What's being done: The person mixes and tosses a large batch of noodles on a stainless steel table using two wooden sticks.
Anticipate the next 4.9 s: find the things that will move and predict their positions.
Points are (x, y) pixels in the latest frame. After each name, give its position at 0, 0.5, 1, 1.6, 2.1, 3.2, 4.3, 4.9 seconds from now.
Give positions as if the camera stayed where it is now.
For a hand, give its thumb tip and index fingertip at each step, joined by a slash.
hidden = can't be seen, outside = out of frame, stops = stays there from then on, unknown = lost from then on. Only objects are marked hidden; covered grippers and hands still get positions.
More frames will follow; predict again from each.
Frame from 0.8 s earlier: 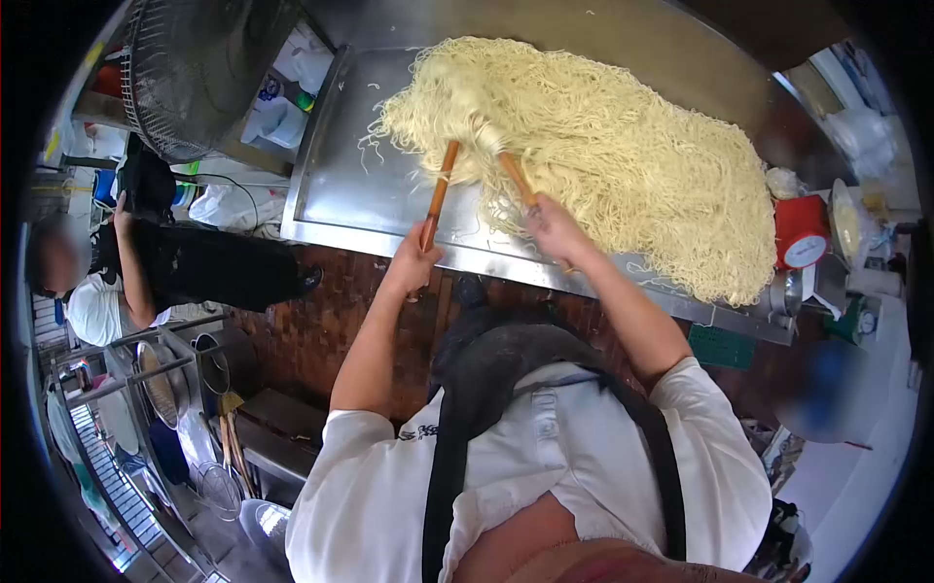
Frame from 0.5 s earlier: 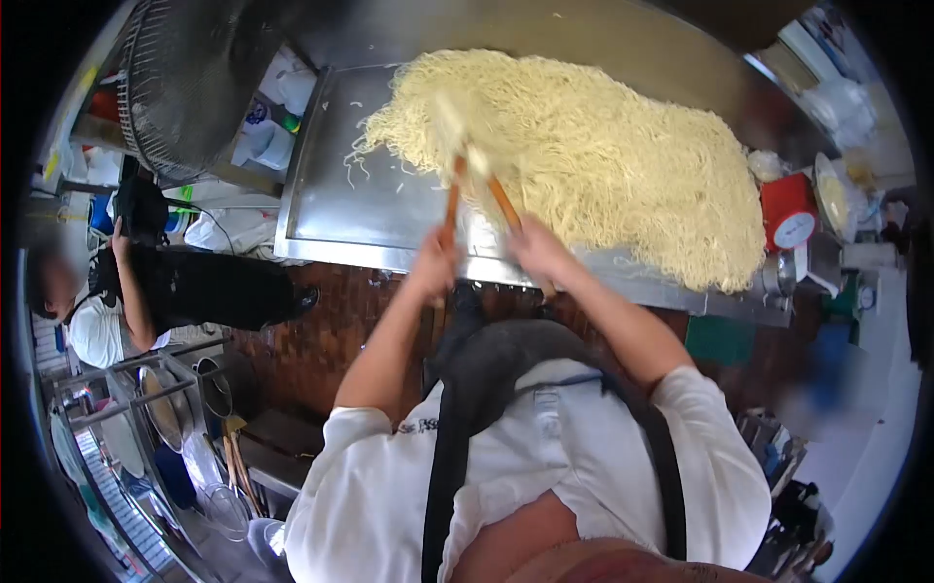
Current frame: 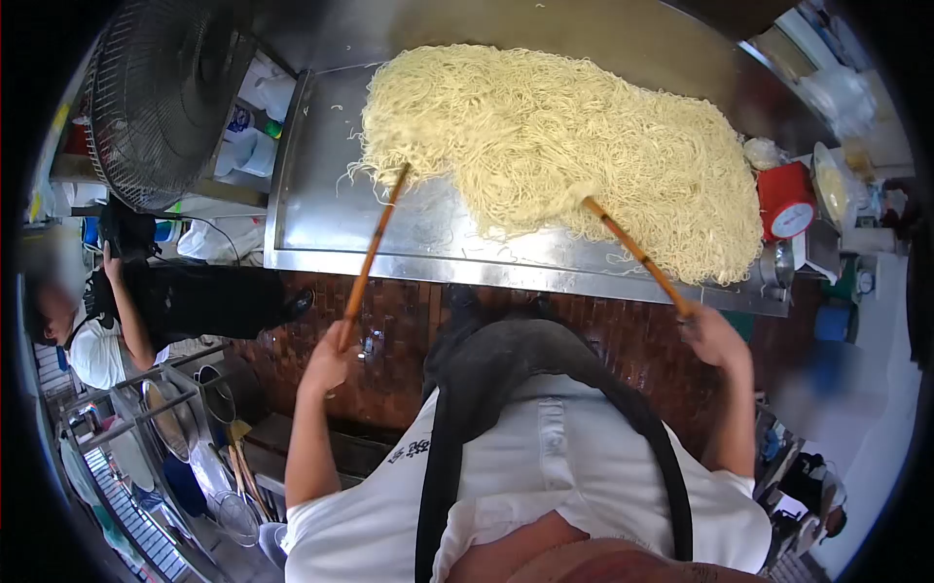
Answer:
wooden stick: (375, 245) (460, 210) (362, 253) (497, 219) (446, 251) (605, 234) (570, 342) (618, 268)
wooden stick: (638, 254) (562, 225) (630, 245) (596, 235) (709, 265) (703, 228) (723, 306) (706, 270)
large pile of yellow noodles: (562, 150) (571, 149) (588, 169) (606, 168) (648, 188) (660, 171) (707, 255) (681, 224)
left hand: (357, 347)/(350, 321) (461, 269)/(453, 249) (359, 330)/(355, 314) (498, 292)/(488, 282) (442, 340)/(432, 326) (591, 284)/(583, 269) (533, 418)/(521, 397) (605, 333)/(592, 317)
right hand: (685, 329)/(685, 315) (567, 272)/(571, 259) (691, 321)/(689, 307) (612, 282)/(615, 272) (740, 339)/(738, 323) (705, 269)/(704, 260) (743, 357)/(746, 346) (707, 331)/(711, 319)

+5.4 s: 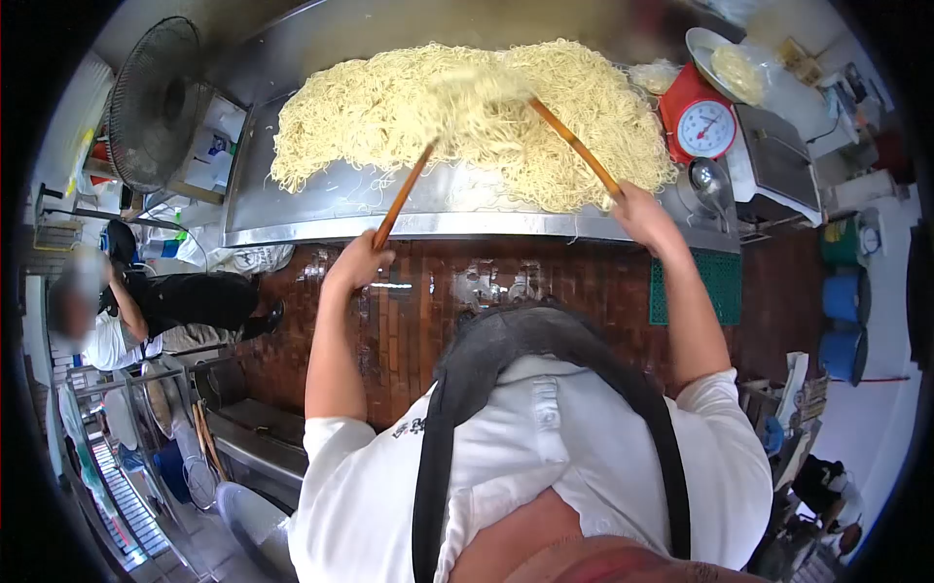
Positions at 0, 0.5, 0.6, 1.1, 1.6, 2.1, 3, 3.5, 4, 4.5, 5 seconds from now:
wooden stick: (403, 195) (407, 205) (385, 206) (445, 181) (425, 171) (419, 218) (451, 174) (418, 153) (423, 206) (455, 159) (449, 198)
wooden stick: (576, 147) (517, 188) (582, 160) (514, 152) (521, 118) (536, 176) (510, 144) (492, 102) (538, 180) (530, 162) (526, 166)
large pile of yellow noodles: (479, 120) (493, 118) (493, 118) (491, 122) (475, 122) (465, 123) (463, 126) (458, 124) (457, 121) (464, 122) (467, 119)
left hand: (390, 256)/(379, 244) (352, 293)/(347, 259) (341, 308)/(330, 273) (445, 240)/(430, 227) (427, 255)/(415, 235) (405, 293)/(395, 276) (456, 235)/(442, 226) (431, 231)/(423, 212) (418, 282)/(407, 265) (453, 242)/(440, 223) (446, 254)/(434, 240)
right hand: (617, 205)/(619, 193) (599, 233)/(590, 213) (630, 214)/(628, 197) (553, 201)/(557, 190) (561, 195)/(568, 185) (581, 237)/(587, 225) (533, 201)/(542, 198) (531, 191)/(539, 184) (570, 246)/(578, 238) (549, 223)/(558, 217) (549, 224)/(557, 215)

